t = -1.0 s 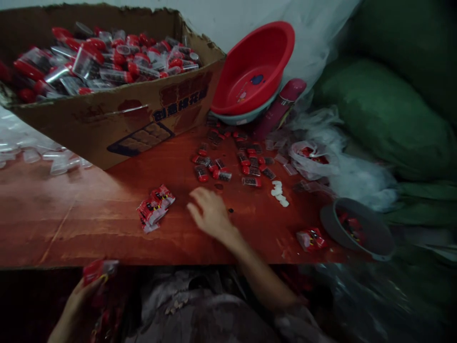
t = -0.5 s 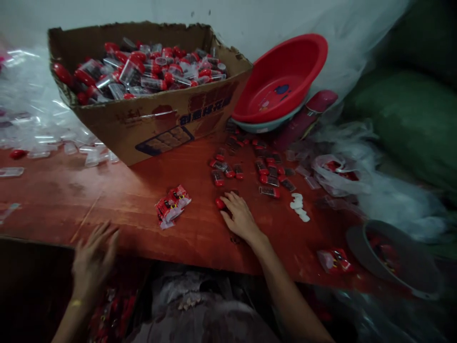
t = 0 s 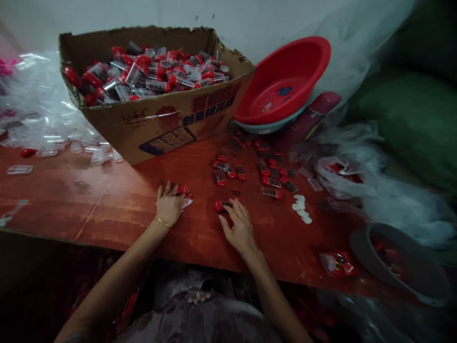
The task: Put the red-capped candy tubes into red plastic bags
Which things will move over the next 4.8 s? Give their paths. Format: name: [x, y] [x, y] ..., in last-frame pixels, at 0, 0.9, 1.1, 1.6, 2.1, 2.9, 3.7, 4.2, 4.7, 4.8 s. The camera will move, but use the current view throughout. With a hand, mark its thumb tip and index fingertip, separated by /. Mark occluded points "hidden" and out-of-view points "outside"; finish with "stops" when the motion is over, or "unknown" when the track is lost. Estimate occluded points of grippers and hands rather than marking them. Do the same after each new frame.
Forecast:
red-capped candy tube: [224, 206] [228, 204] [228, 204] [232, 214] [222, 227] [217, 219] [202, 219] hidden hidden hidden
red plastic bag: [182, 196] [196, 207] [195, 207] [202, 202] [211, 213] [205, 205] [194, 209] hidden hidden hidden
left hand: [183, 199]/[186, 194] [200, 212]/[197, 210] [197, 205]/[193, 209] [202, 201]/[200, 206] [213, 210]/[211, 212] [219, 217]/[217, 215] [207, 208]/[211, 213] unknown
right hand: [222, 217]/[222, 207] [203, 212]/[202, 223] [213, 209]/[206, 210] [231, 221]/[227, 217] [229, 233]/[228, 238] [216, 226]/[212, 229] [205, 225]/[206, 231] [203, 169]/[211, 162] [214, 197]/[214, 184] [218, 201]/[217, 186]

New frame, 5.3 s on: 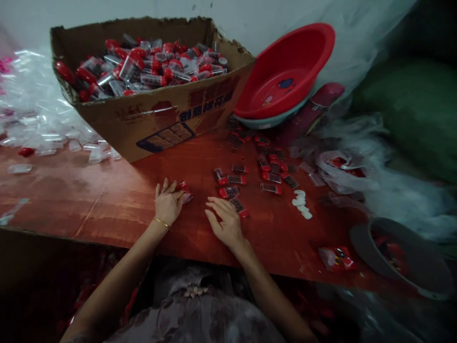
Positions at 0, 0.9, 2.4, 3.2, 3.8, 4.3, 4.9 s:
red-capped candy tube: [238, 207] [238, 207] [228, 223] [216, 212] hidden hidden hidden
red plastic bag: [182, 192] [205, 201] [209, 207] [205, 203] [153, 221] hidden hidden
red-capped candy tube: [228, 191] [228, 191] [228, 191] [228, 191] [228, 191] [222, 201] [219, 205]
left hand: [186, 195]/[187, 192] [209, 204]/[204, 204] [219, 212]/[215, 209] [216, 210]/[218, 215] [163, 225]/[176, 222] [138, 222]/[138, 211] [186, 197]/[188, 193]
right hand: [209, 210]/[205, 204] [214, 208]/[208, 211] [225, 228]/[226, 214] [215, 218]/[211, 217] [198, 208]/[201, 208] [221, 208]/[220, 196] [209, 207]/[211, 197]

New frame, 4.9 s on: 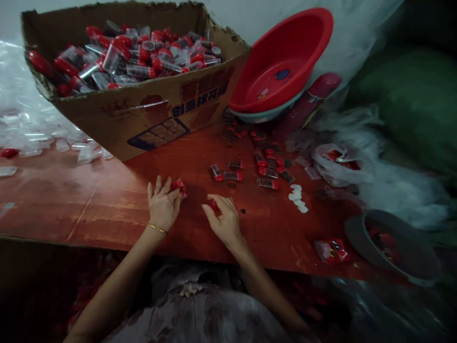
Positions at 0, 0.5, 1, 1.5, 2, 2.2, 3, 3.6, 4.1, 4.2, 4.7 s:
red-capped candy tube: [215, 204] [224, 202] [223, 203] [219, 219] [212, 217] [211, 211] [194, 208] [182, 213] hidden hidden hidden
red plastic bag: [176, 189] [191, 198] [186, 203] [191, 203] [193, 199] [195, 201] [180, 198] [169, 207] hidden hidden hidden
red-capped candy tube: [216, 172] [216, 172] [216, 172] [216, 172] [216, 172] [216, 172] [216, 172] [216, 172] [214, 194] [213, 199] [222, 204]
left hand: [180, 196]/[183, 192] [196, 204]/[196, 202] [190, 198]/[186, 201] [193, 199]/[190, 205] [201, 207]/[199, 204] [206, 212]/[203, 207] [194, 203]/[193, 204] [179, 212]/[183, 217] unknown
right hand: [204, 206]/[206, 195] [199, 201]/[200, 214] [221, 207]/[222, 196] [220, 226]/[222, 214] [211, 225]/[216, 211] [210, 219]/[213, 209] [197, 214]/[199, 210] [182, 212]/[193, 209] [221, 203]/[206, 198] [222, 211]/[208, 205] [200, 209]/[199, 200]

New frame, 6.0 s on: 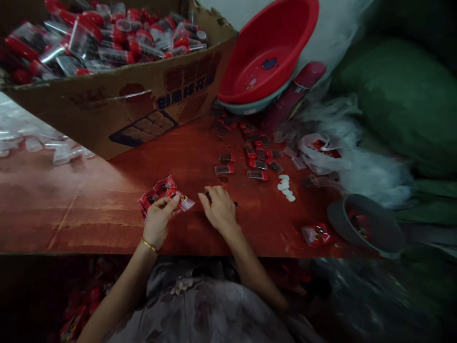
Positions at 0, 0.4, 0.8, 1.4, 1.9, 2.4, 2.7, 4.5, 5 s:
red-capped candy tube: [210, 196] [211, 198] [210, 193] [204, 223] [199, 213] [193, 209] [192, 207] hidden hidden
red plastic bag: [180, 199] [181, 201] [179, 202] [185, 208] [181, 199] [182, 197] [179, 190] hidden hidden
red-capped candy tube: [226, 158] [226, 158] [226, 158] [226, 158] [226, 158] [226, 158] [226, 158] [219, 183] [220, 186]
left hand: [181, 198]/[176, 201] [180, 197]/[178, 200] [175, 198]/[176, 201] [183, 203]/[182, 205] [191, 209]/[183, 204] [190, 203]/[189, 201] [185, 198]/[193, 202] [75, 252]/[75, 235] [165, 195]/[167, 192]
right hand: [200, 196]/[200, 193] [216, 210]/[218, 199] [213, 202]/[213, 195] [212, 223]/[205, 225] [205, 216]/[199, 217] [198, 214]/[192, 216] [194, 217]/[189, 210] [217, 203]/[214, 193] [203, 210]/[198, 202]

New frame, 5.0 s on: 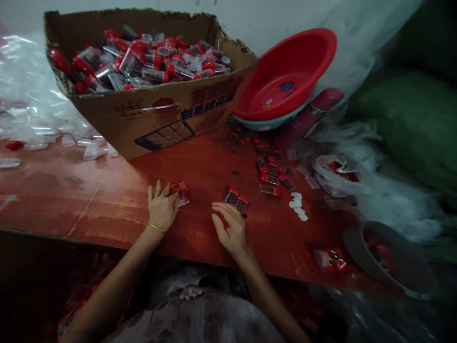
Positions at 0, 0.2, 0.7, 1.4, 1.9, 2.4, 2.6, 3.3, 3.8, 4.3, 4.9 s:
red-capped candy tube: [241, 203] [241, 203] [241, 203] [245, 204] [233, 230] [223, 224] [220, 221] [209, 213] hidden hidden hidden
red plastic bag: [179, 193] [182, 193] [197, 202] [207, 207] [204, 210] [205, 212] [204, 205] [196, 203] [148, 217] hidden hidden
red-capped candy tube: [231, 196] [231, 196] [231, 196] [231, 196] [231, 196] [231, 196] [231, 196] [231, 196] [231, 196] [219, 204] [214, 210]
left hand: [179, 198]/[180, 195] [184, 202]/[187, 194] [202, 206]/[201, 202] [209, 204]/[203, 206] [206, 205]/[204, 207] [207, 209]/[206, 207] [212, 214]/[207, 206] [207, 206]/[209, 207] [160, 220]/[165, 222] [110, 239]/[110, 225] [177, 195]/[179, 193]
right hand: [214, 216]/[211, 208] [185, 206]/[188, 196] [203, 205]/[202, 216] [242, 207]/[247, 207] [239, 230]/[234, 229] [226, 226]/[222, 225] [222, 223]/[219, 222] [209, 220]/[205, 214] [201, 207]/[207, 201] [221, 211]/[219, 199] [211, 213]/[209, 205]

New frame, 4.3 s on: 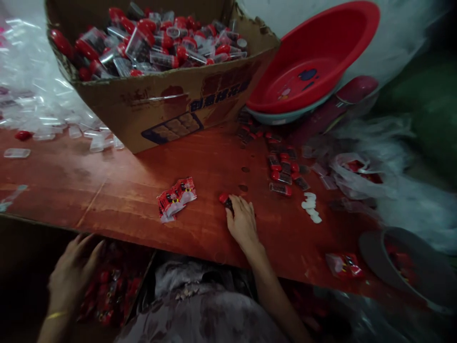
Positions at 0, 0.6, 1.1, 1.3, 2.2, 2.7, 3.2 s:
red-capped candy tube: [227, 202] [222, 208] [231, 212] [231, 212] [226, 225] [221, 219] [220, 211]
red plastic bag: hidden [183, 190] [202, 196] [203, 199] [206, 205] [205, 202] [205, 198]
left hand: [117, 233]/[117, 219] [184, 191]/[185, 188] [208, 201]/[205, 196] [206, 204]/[202, 203] [208, 203]/[204, 205] [215, 210]/[209, 204] [219, 207]/[217, 208]
right hand: [229, 209]/[227, 196] [219, 211]/[217, 202] [212, 200]/[208, 212] [208, 204]/[203, 213] [229, 226]/[229, 223] [223, 220]/[222, 218] [222, 214]/[217, 217]

